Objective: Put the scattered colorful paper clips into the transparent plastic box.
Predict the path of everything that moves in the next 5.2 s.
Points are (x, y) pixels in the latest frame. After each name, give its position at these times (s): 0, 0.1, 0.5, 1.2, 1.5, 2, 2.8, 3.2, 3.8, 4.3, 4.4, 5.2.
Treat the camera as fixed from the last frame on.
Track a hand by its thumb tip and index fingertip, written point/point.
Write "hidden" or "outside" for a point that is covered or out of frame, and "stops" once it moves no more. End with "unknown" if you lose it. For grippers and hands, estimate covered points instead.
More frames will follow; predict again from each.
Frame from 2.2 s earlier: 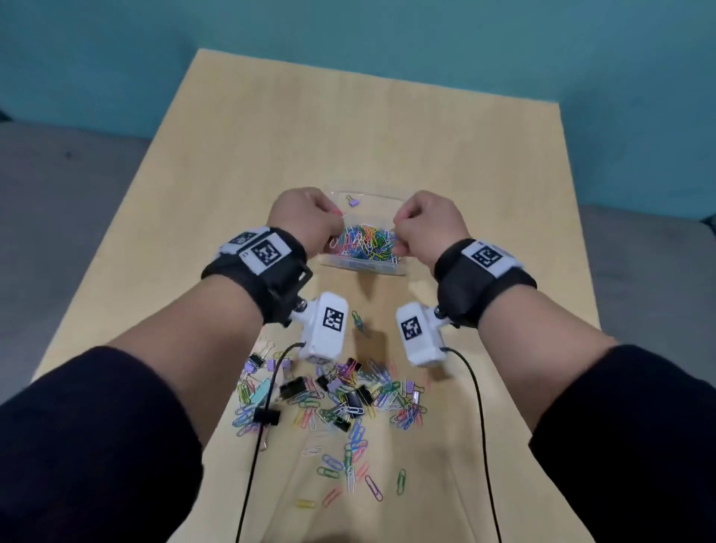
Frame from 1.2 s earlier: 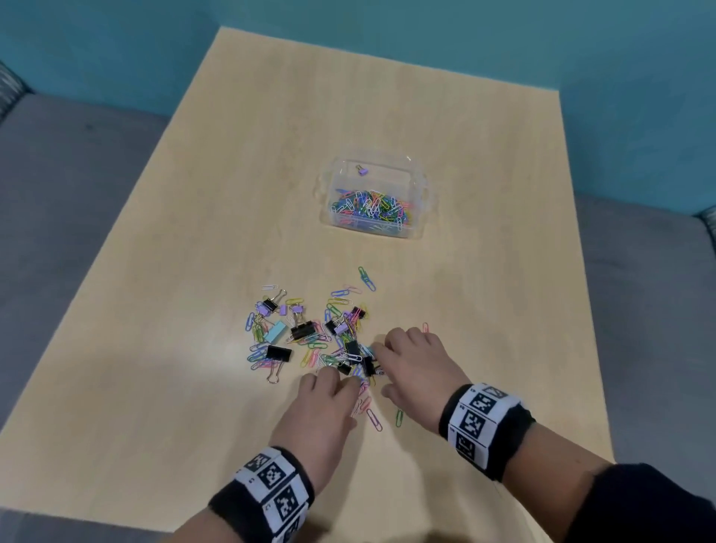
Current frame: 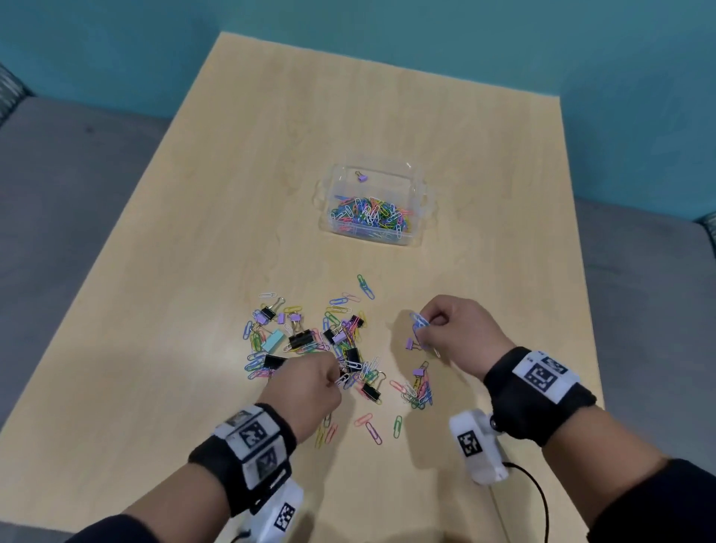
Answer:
small purple binder clip: (411, 345) (411, 345) (411, 345) (411, 345) (427, 355) (431, 377) (420, 341) stops
small purple binder clip: (418, 372) (418, 372) (418, 372) (418, 372) (418, 372) (418, 372) (395, 352) stops
bunch of blue paper clips: (420, 322) (425, 300) (415, 215) hidden hidden hidden hidden hidden hidden hidden hidden hidden
small bunch of paper clips: (341, 376) (343, 360) (358, 205) hidden hidden hidden hidden hidden hidden hidden hidden hidden
cluster of colorful paper clips: (418, 392) (418, 392) (418, 392) (418, 392) (418, 392) (418, 392) (418, 392) (418, 392) (404, 409) (375, 408) stops
left hand: (324, 387)/(331, 386) (330, 371)/(334, 368) (352, 211)/(352, 201) (297, 381)/(308, 374) (309, 421)/(321, 396) (310, 424)/(318, 399) (312, 420)/(321, 394) (310, 420)/(319, 394) (334, 435)/(334, 400) (329, 427)/(345, 419) (327, 419)/(349, 407) (302, 448)/(327, 416)
right hand: (423, 336)/(423, 332) (426, 316)/(428, 310) (410, 228)/(417, 217) (462, 354)/(421, 333) (467, 377)/(428, 344) (440, 405)/(431, 382) (432, 390)/(401, 353) (438, 381)/(410, 345) (410, 421)/(402, 392) (388, 427)/(385, 415) (391, 422)/(388, 414) (408, 379)/(410, 380)

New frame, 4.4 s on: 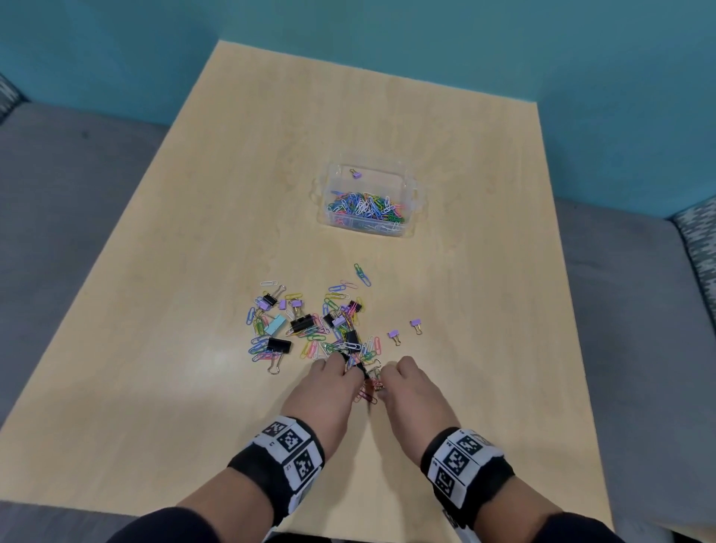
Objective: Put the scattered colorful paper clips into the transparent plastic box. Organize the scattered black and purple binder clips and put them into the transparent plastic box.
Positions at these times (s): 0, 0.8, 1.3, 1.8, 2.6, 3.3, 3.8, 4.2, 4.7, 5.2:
small purple binder clip: (415, 324) (415, 324) (415, 324) (415, 324) hidden hidden (394, 317) (397, 264) (415, 323) (415, 323)
small bunch of colorful paper clips: hidden (404, 348) (405, 210) hidden hidden hidden hidden hidden hidden hidden
few pale paper clips: hidden hidden hidden hidden hidden (346, 296) (383, 287) (395, 234) hidden hidden
left hand: (329, 397)/(350, 385) (306, 426)/(328, 394) (330, 279)/(336, 280) (299, 201)/(302, 196) (297, 381)/(300, 373) (302, 371)/(322, 359) (306, 363)/(326, 356) (326, 273)/(327, 264) (311, 188)/(321, 176) (223, 348)/(251, 311)
right hand: (389, 399)/(387, 390) (404, 357)/(406, 357) (404, 219)/(408, 215) (402, 216)/(394, 222) (341, 315)/(327, 300) (360, 307)/(355, 301) (386, 301)/(391, 292) (391, 247)/(403, 235) (392, 191)/(395, 194) (429, 371)/(422, 370)

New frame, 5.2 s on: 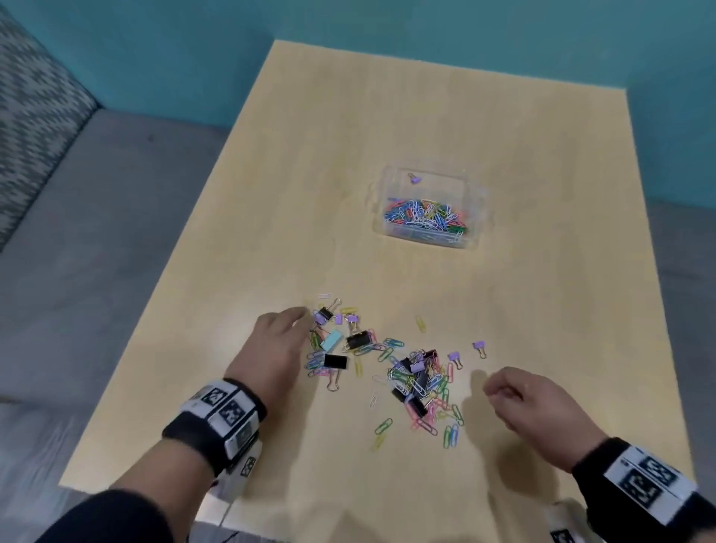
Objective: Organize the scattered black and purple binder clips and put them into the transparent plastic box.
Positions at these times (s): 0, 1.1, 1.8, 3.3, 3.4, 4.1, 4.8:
small purple binder clip: (320, 319) (318, 316) hidden hidden (279, 337) stops
cluster of blue, green and pink paper clips: (315, 354) (315, 354) (315, 354) (306, 382) (306, 382) (307, 388) (309, 391)
left hand: (280, 362)/(307, 325) (296, 352)/(325, 327) (279, 365)/(306, 340) (284, 369)/(306, 348) (278, 387)/(302, 365) (268, 407)/(301, 374) (262, 427)/(292, 393)
right hand: (496, 402)/(488, 401) (484, 438)/(470, 439) (485, 453)/(472, 452) (492, 466)/(477, 466) stops

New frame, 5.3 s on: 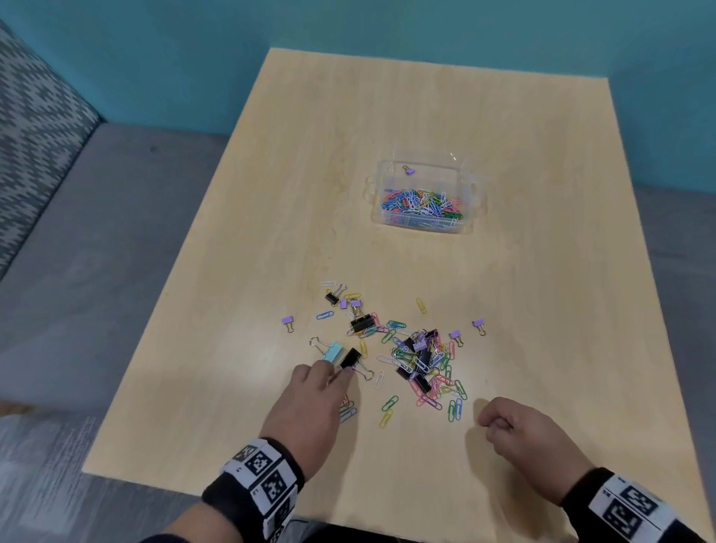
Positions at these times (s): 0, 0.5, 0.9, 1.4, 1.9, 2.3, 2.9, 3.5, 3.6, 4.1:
light teal binder clip: (332, 352) (336, 343) (335, 343) (318, 340) (300, 336) (300, 336) (300, 336) (300, 336) (300, 336) hidden
large black binder clip: (350, 358) (353, 360) (341, 351) (323, 350) (303, 349) (303, 349) (303, 349) (303, 349) (303, 349) hidden
large black binder clip: (361, 324) (361, 324) (361, 324) (361, 324) (361, 324) (361, 324) (384, 330) hidden hidden hidden
left hand: (327, 413)/(347, 376) (317, 429)/(338, 393) (329, 390)/(332, 363) (345, 357)/(340, 331) (366, 392)/(356, 368) (373, 388)/(370, 366) (361, 340)/(378, 325) (355, 341)/(381, 329) (350, 344)/(378, 334) (339, 338)/(349, 337)
right hand: (495, 436)/(483, 436) (496, 438)/(481, 430) (497, 437)/(485, 434) (496, 438)/(485, 436) (496, 436)/(483, 435) (460, 433)/(441, 393) (471, 436)/(451, 402) stops

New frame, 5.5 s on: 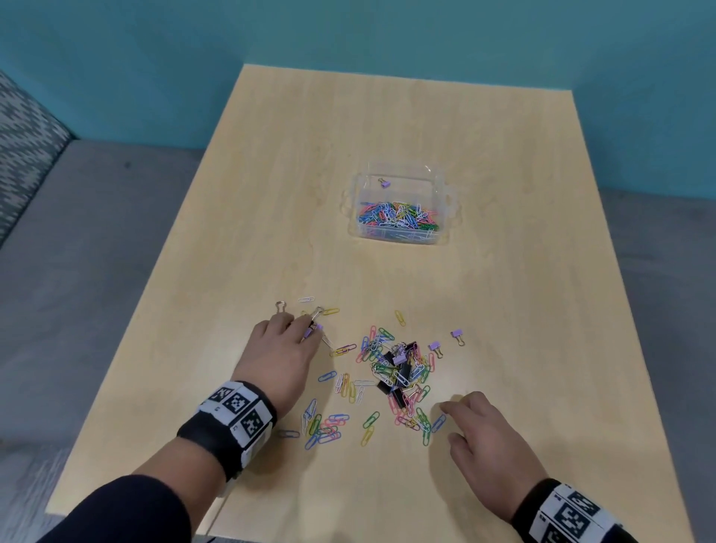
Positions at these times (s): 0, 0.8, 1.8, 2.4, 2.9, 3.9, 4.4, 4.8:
left hand: (287, 371)/(308, 339) (279, 350)/(296, 331) (283, 367)/(298, 350) (315, 339)/(332, 299) (364, 354)/(345, 312) (336, 355)/(321, 328) (327, 358)/(325, 348) (313, 325)/(310, 321)

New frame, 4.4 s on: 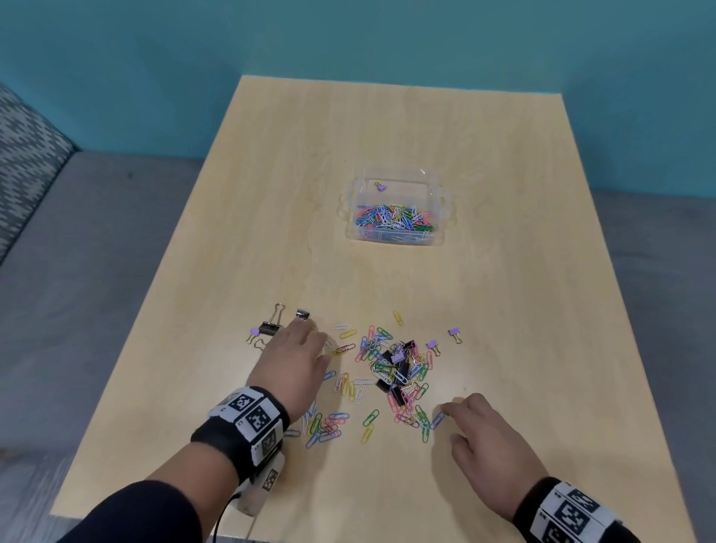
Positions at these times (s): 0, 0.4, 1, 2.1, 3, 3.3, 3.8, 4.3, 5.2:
cluster of blue, green and pink paper clips: (323, 425) (323, 425) (323, 425) (323, 425) (323, 425) (323, 425) (314, 424) (338, 422) (360, 421)
left hand: (326, 358)/(324, 348) (312, 326)/(310, 322) (309, 311)/(308, 309) (362, 376)/(345, 344) (276, 388)/(277, 379) (271, 388)/(272, 384) (256, 397)/(257, 388) (340, 441)/(334, 385) (347, 434)/(347, 403)
right hand: (456, 440)/(434, 409) (454, 439)/(434, 410) (455, 437)/(433, 410) (448, 437)/(428, 408) (412, 445)/(393, 428) (317, 401)/(291, 358) (341, 414)/(323, 380) (424, 440)/(410, 408) (430, 451)/(408, 414)

